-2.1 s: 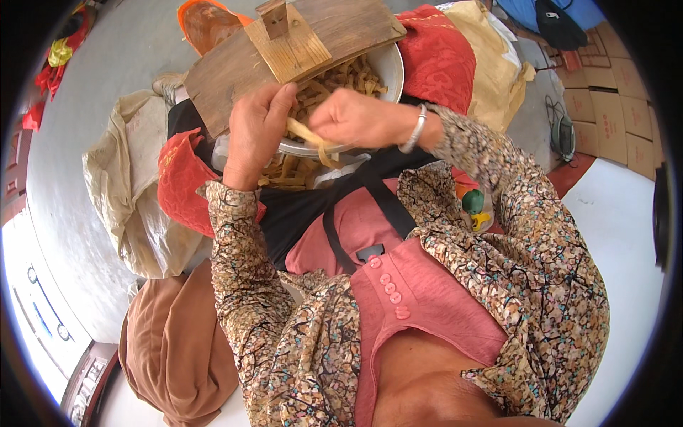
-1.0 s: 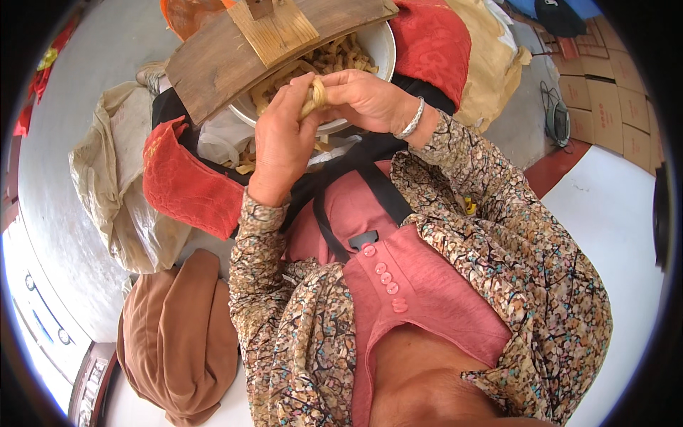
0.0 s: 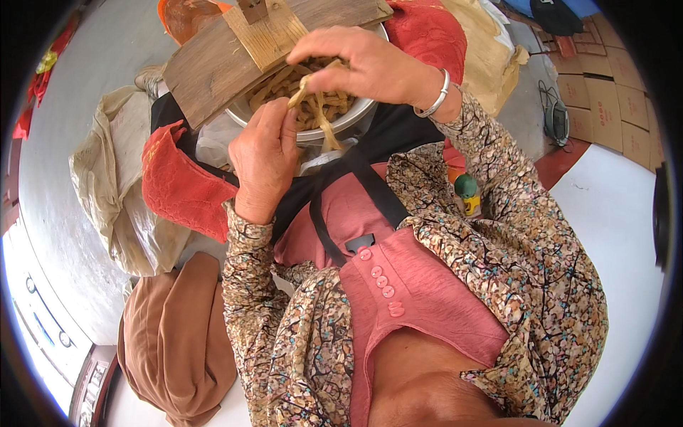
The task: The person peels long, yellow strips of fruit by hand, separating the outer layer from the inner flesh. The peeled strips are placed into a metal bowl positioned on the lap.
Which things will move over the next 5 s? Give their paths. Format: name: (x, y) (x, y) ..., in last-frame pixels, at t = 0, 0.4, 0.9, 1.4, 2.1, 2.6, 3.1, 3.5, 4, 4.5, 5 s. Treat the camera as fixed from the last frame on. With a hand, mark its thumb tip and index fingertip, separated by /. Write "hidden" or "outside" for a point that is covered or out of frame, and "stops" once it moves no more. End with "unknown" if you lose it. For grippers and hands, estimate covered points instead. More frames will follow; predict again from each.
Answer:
long yellow strip: (302, 90) (278, 46) (268, 34) (296, 70) (297, 57) (316, 90) (305, 68) (303, 82) (310, 92) (270, 30) (292, 79)
left hand: (293, 109)/(290, 105) (258, 56)/(270, 55) (249, 42)/(245, 45) (279, 69)/(297, 76) (308, 74)/(314, 66) (312, 102)/(306, 74) (300, 72)/(298, 72) (290, 106)/(294, 105) (298, 94)/(304, 96) (251, 37)/(257, 37) (282, 53)/(293, 58)
right hand: (312, 75)/(299, 58) (302, 31)/(298, 29) (298, 27)/(297, 24) (274, 45)/(291, 40) (297, 55)/(284, 45) (310, 89)/(305, 101) (304, 77)/(299, 71) (311, 50)/(300, 50) (323, 84)/(327, 76) (289, 16)/(287, 14) (273, 45)/(279, 40)

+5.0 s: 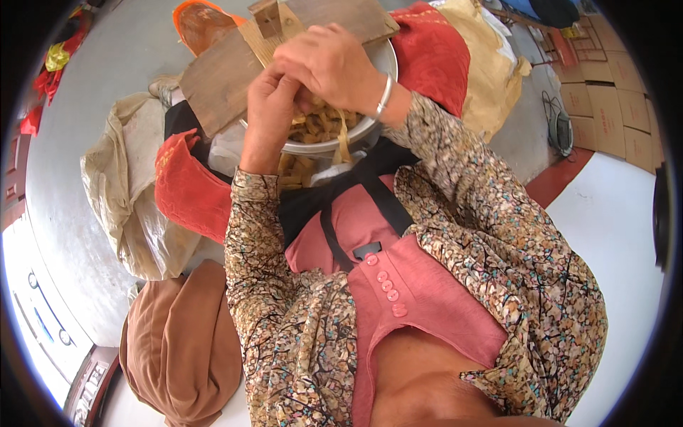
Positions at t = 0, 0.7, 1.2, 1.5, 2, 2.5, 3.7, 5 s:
long yellow strip: (304, 94) (301, 71) (318, 104) (320, 91) (319, 115) (308, 101) (334, 120) (282, 46)
left hand: (295, 68)/(305, 73) (316, 87)/(321, 83) (310, 117)/(308, 108) (331, 109)/(335, 112) (316, 123)/(311, 101) (309, 106)/(305, 91) (327, 123)/(326, 114) (260, 56)/(269, 58)
right hand: (286, 61)/(292, 56) (304, 69)/(289, 66) (318, 100)/(327, 99) (317, 90)/(316, 93) (317, 117)/(310, 123) (317, 107)/(312, 103) (349, 124)/(361, 113) (307, 31)/(300, 27)

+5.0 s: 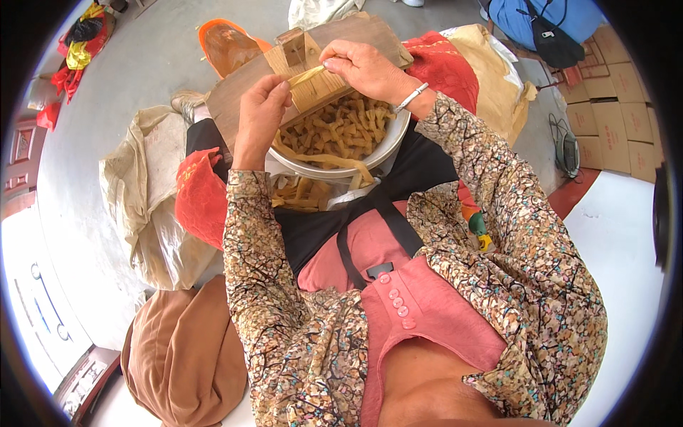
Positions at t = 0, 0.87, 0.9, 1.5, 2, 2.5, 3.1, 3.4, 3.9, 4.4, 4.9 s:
long yellow strip: (305, 75) (329, 127) (328, 137) (334, 100) (343, 137) (326, 122) (336, 150) (349, 160) (305, 75) (307, 102) (326, 170)
left hand: (285, 83)/(293, 85) (311, 122)/(317, 135) (309, 122)/(313, 136) (342, 120)/(344, 109) (341, 147)/(334, 123) (315, 125)/(328, 125) (328, 164)/(325, 158) (338, 167)/(339, 169) (286, 84)/(294, 86) (290, 99)/(290, 103) (299, 110)/(310, 127)
right hand: (329, 62)/(322, 58) (323, 116)/(337, 113) (330, 129)/(344, 125) (329, 103)/(322, 94) (339, 133)/(324, 138) (333, 126)/(331, 123) (339, 154)/(330, 135) (359, 158)/(359, 152) (326, 60)/(323, 60) (323, 85)/(322, 73) (318, 168)/(315, 187)

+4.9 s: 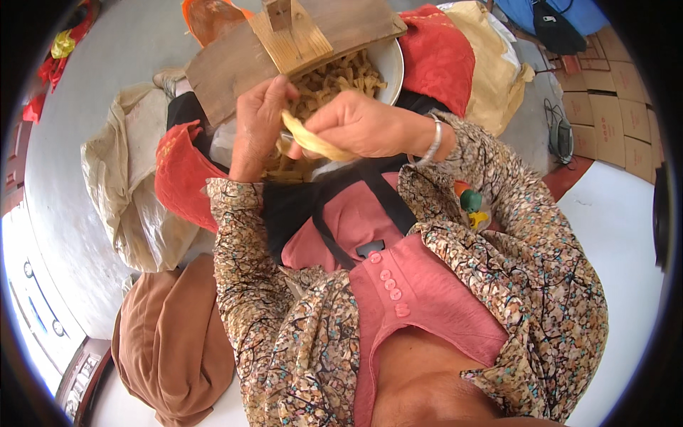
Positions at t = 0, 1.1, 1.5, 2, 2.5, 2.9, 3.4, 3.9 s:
long yellow strip: (309, 139) (320, 108) (315, 90) (321, 122) (328, 109) (325, 114) (296, 50) (292, 36)
left hand: (282, 76)/(294, 95) (320, 120)/(314, 96) (318, 101)/(308, 91) (307, 140)/(307, 137) (321, 122)/(316, 113) (309, 122)/(314, 123) (281, 60)/(286, 54) (273, 46)/(278, 45)
right hand: (300, 137)/(296, 157) (318, 103)/(304, 109) (318, 99)/(314, 98) (364, 20)/(356, 15) (336, 112)/(334, 98) (347, 107)/(350, 102) (319, 37)/(316, 36) (315, 26)/(309, 25)

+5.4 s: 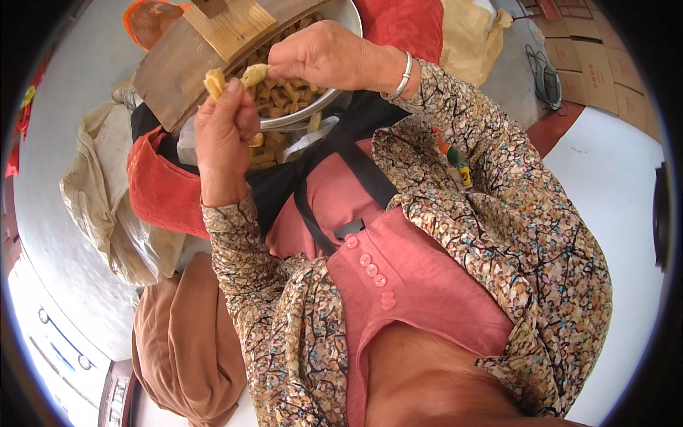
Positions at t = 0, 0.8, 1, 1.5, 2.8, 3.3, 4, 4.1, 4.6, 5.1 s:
long yellow strip: (237, 80) (288, 75) (281, 133) (267, 44) (273, 72) (286, 81) (204, 150) (200, 143) (242, 144) (245, 115)
left hand: (236, 84)/(248, 98) (276, 81)/(285, 97) (247, 62)/(260, 81) (283, 56)/(284, 51) (269, 97)/(285, 101) (269, 102)/(264, 99) (172, 135)/(184, 125) (188, 131)/(200, 116) (234, 143)/(233, 139) (246, 119)/(239, 112)
right hand: (275, 76)/(286, 67) (275, 56)/(290, 49) (269, 148)/(267, 161) (269, 42)/(260, 36) (270, 35)/(257, 40) (311, 75)/(319, 67) (267, 177)/(242, 181) (255, 174)/(238, 171) (234, 148)/(231, 143) (243, 95)/(243, 101)

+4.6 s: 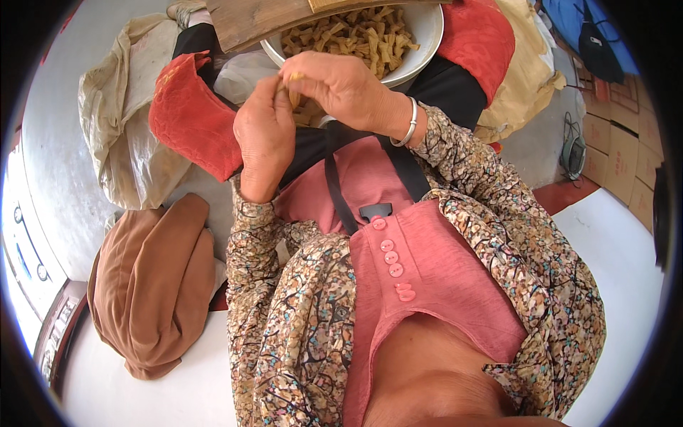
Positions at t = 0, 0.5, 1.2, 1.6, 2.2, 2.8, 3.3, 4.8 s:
long yellow strip: (295, 90) (307, 65) (309, 55) (316, 60) (306, 69) (321, 48) (335, 40) outside
left hand: (285, 87)/(284, 83) (307, 69)/(304, 59) (302, 59)/(299, 46) (312, 62)/(301, 54) (271, 66)/(275, 88) (327, 50)/(320, 43) (328, 52)/(313, 66) (314, 8)/(314, 2)
right hand: (290, 87)/(287, 83) (313, 47)/(310, 52) (315, 58)/(306, 53) (328, 49)/(309, 47) (338, 64)/(330, 59) (346, 51)/(341, 41) (363, 43)/(363, 40) outside

